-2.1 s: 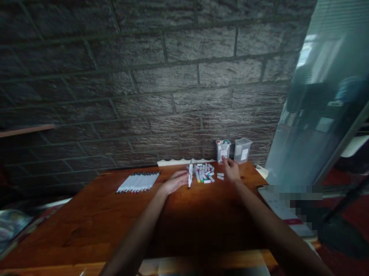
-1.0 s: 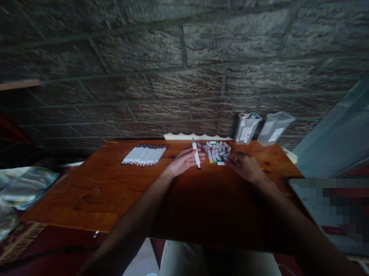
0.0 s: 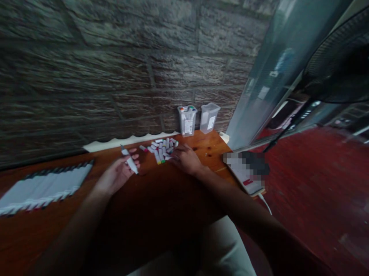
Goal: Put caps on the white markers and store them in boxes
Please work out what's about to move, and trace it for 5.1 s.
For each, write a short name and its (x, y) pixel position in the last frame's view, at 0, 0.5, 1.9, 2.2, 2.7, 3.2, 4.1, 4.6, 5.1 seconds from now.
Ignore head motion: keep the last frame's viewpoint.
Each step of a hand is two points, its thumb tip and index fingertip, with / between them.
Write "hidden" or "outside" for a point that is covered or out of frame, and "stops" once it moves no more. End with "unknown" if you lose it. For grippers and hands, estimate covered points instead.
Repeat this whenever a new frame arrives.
white marker: (130, 160) (130, 160) (138, 167) (138, 165) (138, 163) (139, 176) (144, 175) (133, 154) (134, 155)
white marker cap: hidden hidden hidden hidden hidden hidden (171, 151) (164, 159) (162, 159)
left hand: (130, 159)/(135, 150) (130, 159)/(135, 153) (135, 161)/(140, 154) (135, 160)/(139, 154) (137, 159)/(142, 151) (138, 171)/(149, 164) (144, 172)/(155, 167) (127, 155)/(127, 150) (129, 157)/(130, 151)
right hand: (170, 161)/(172, 159) (170, 163)/(171, 160) (176, 161)/(176, 161) (175, 160)/(176, 158) (171, 152)/(168, 153) (171, 151)/(170, 148) (173, 154)/(172, 147) (164, 156)/(166, 158) (165, 157)/(163, 157)

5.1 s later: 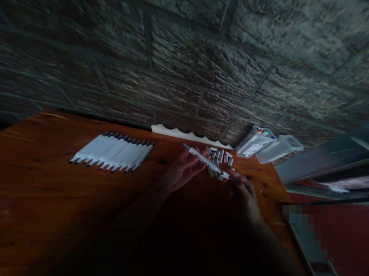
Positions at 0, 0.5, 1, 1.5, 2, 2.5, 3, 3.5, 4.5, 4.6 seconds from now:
white marker: (203, 159) (204, 161) (201, 164) (201, 162) (193, 153) (196, 155) (205, 159) (208, 166) (216, 193) (220, 190)
white marker cap: (225, 176) (224, 175) (213, 178) (211, 179) (201, 167) (194, 171) hidden hidden hidden hidden
white marker cap: hidden hidden hidden hidden hidden hidden (234, 159) (232, 167) (224, 193) (228, 192)
left hand: (198, 159)/(199, 151) (201, 163)/(201, 154) (198, 163)/(197, 157) (205, 168)/(203, 160) (197, 157)/(195, 148) (201, 161)/(199, 151) (203, 167)/(207, 156) (206, 173)/(212, 163) (215, 197)/(207, 188) (217, 196)/(212, 184)
right hand: (232, 177)/(226, 173) (230, 179)/(226, 174) (215, 187)/(210, 180) (212, 188)/(209, 182) (216, 153)/(212, 151) (206, 154)/(207, 154) (234, 160)/(228, 154) (235, 170)/(227, 163) (233, 163)/(223, 181) (236, 163)/(226, 182)

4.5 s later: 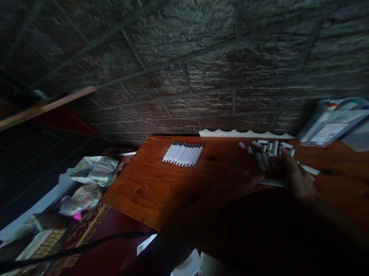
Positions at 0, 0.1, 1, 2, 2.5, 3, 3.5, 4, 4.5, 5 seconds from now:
white marker: (271, 183) (276, 180) (252, 162) (260, 168) (260, 168) (261, 173) (246, 171) (241, 176) (240, 176) (240, 168)
white marker cap: (283, 184) (288, 183) (264, 164) (269, 167) (270, 166) (269, 173) (261, 174) (258, 182) (256, 180) (256, 174)
left hand: (271, 189)/(261, 180) (273, 186)/(266, 175) (235, 147)/(243, 149) (249, 158)/(257, 154) (247, 157)/(256, 153) (257, 167)/(260, 157) (227, 145)/(242, 148) (232, 146)/(250, 151) (223, 144)/(240, 147) (230, 142)/(243, 151)
right hand: (286, 149)/(279, 171) (290, 149)/(283, 172) (267, 160)/(265, 162) (271, 167)/(271, 159) (272, 162)/(272, 165) (271, 172)/(269, 169) (267, 176)/(261, 172) (260, 188)/(253, 182) (261, 185)/(255, 176) (254, 178)/(252, 175)

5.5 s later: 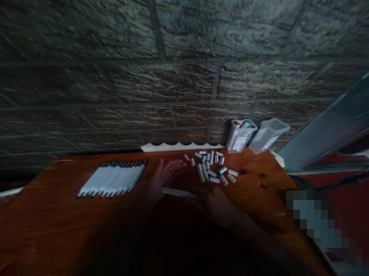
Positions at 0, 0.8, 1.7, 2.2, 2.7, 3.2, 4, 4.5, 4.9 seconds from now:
white marker: (179, 193) (193, 175) (254, 113) hidden hidden hidden hidden hidden hidden
white marker cap: (193, 196) (205, 179) hidden hidden hidden hidden hidden hidden hidden
white marker: hidden hidden hidden hidden hidden (143, 173) (173, 174) (176, 178) (176, 178)
right hand: (189, 201)/(191, 198) (198, 183)/(196, 175) (253, 109)/(256, 116) (236, 161)/(236, 166) (224, 167)/(225, 169) (220, 164)/(218, 163) (217, 171)/(216, 171) (217, 175)/(218, 175) (217, 175)/(219, 176)

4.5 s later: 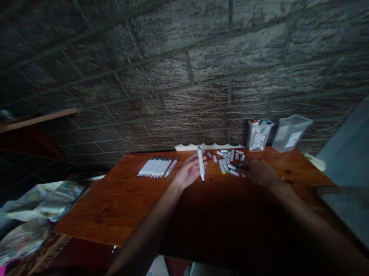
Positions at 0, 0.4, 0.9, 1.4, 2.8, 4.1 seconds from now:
left hand: (200, 161)/(203, 152) (200, 162)/(203, 151) (203, 159)/(206, 154) (205, 160)/(207, 155) stops
right hand: (238, 169)/(240, 170) (238, 169)/(240, 171) (244, 162)/(243, 163) (243, 170)/(241, 171) (233, 166)/(234, 161) (237, 163)/(237, 162)

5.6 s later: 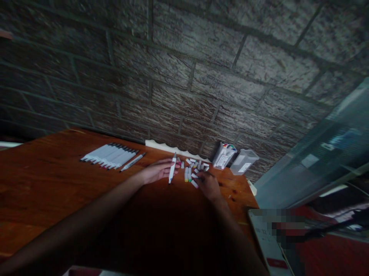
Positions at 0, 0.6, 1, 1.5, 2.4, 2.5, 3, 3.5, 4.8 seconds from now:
white marker: (172, 169) (172, 170) (172, 170) (172, 169) (167, 178) (166, 178) (167, 181) (164, 163) (157, 165)
white marker cap: hidden hidden hidden (205, 174) (196, 171) (195, 170) (186, 176) (163, 149) (149, 155)
white marker cap with teal end: hidden hidden hidden hidden hidden hidden hidden (199, 172) (179, 182)
left hand: (174, 166)/(178, 163) (174, 165)/(178, 163) (174, 165)/(178, 163) (174, 166)/(179, 163) (176, 175)/(178, 175) (176, 175)/(178, 175) (176, 180)/(180, 181) (164, 152)/(168, 159) (148, 150)/(152, 158)
right hand: (195, 179)/(195, 178) (199, 178)/(198, 174) (200, 175)/(198, 172) (206, 171)/(204, 170) (196, 174)/(196, 168) (196, 174)/(196, 169) (191, 178)/(189, 171) (208, 174)/(208, 173) (180, 183)/(181, 177)

